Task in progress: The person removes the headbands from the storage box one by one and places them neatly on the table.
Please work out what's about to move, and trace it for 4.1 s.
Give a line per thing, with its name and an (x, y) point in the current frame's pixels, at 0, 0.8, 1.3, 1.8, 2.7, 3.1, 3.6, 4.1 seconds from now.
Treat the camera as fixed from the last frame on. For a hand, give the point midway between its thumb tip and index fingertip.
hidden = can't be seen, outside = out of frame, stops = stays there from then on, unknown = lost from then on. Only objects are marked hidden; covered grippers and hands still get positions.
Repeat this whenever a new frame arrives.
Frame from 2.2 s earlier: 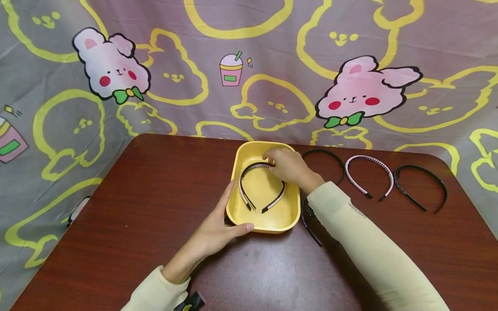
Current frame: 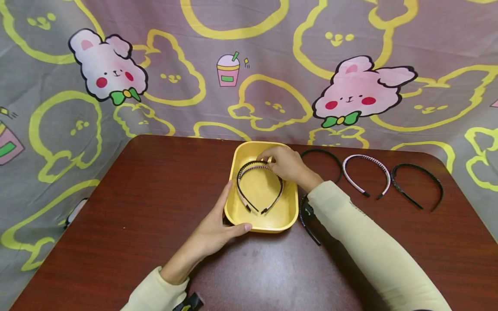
black toothed headband: (260, 186) (261, 185) (267, 184) (280, 183) (319, 194) (335, 199) (355, 207) (366, 215)
right hand: (262, 163) (263, 162) (270, 159) (285, 156) (322, 167) (341, 173) (361, 182) (371, 188)

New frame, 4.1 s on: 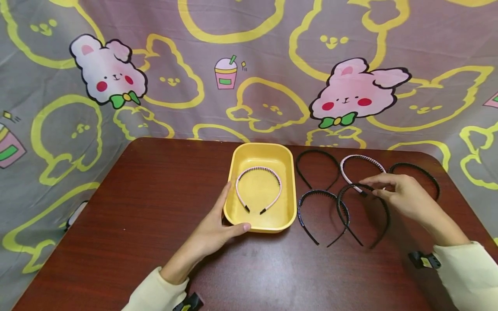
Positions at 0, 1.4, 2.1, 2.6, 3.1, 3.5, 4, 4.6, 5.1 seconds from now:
black toothed headband: (363, 214) (378, 226) stops
right hand: (368, 188) (381, 199) (380, 201) (379, 201) (378, 195) (366, 189) (339, 178) (306, 174) (286, 168)

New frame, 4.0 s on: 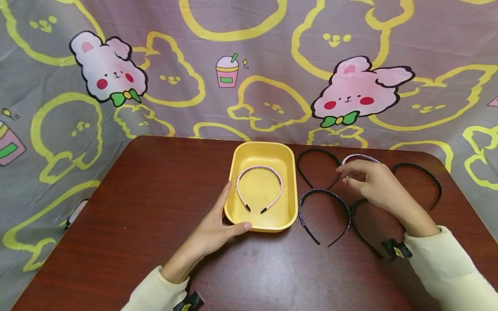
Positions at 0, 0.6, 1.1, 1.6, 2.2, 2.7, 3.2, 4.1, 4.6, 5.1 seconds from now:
right hand: (341, 177) (307, 173) (288, 168) (273, 164) (264, 162) (261, 161) (260, 165) stops

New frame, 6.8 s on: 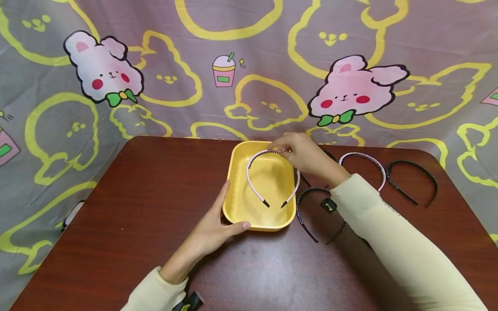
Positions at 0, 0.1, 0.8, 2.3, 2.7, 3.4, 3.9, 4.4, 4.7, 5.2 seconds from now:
pale pink toothed headband: (273, 178) (277, 178) (322, 183) (406, 218) (418, 223) (433, 230) (445, 241) (438, 239) (436, 237) hidden
right hand: (276, 151) (279, 150) (322, 155) (401, 187) (410, 192) (425, 200) (434, 210) (431, 208) (429, 207) unknown

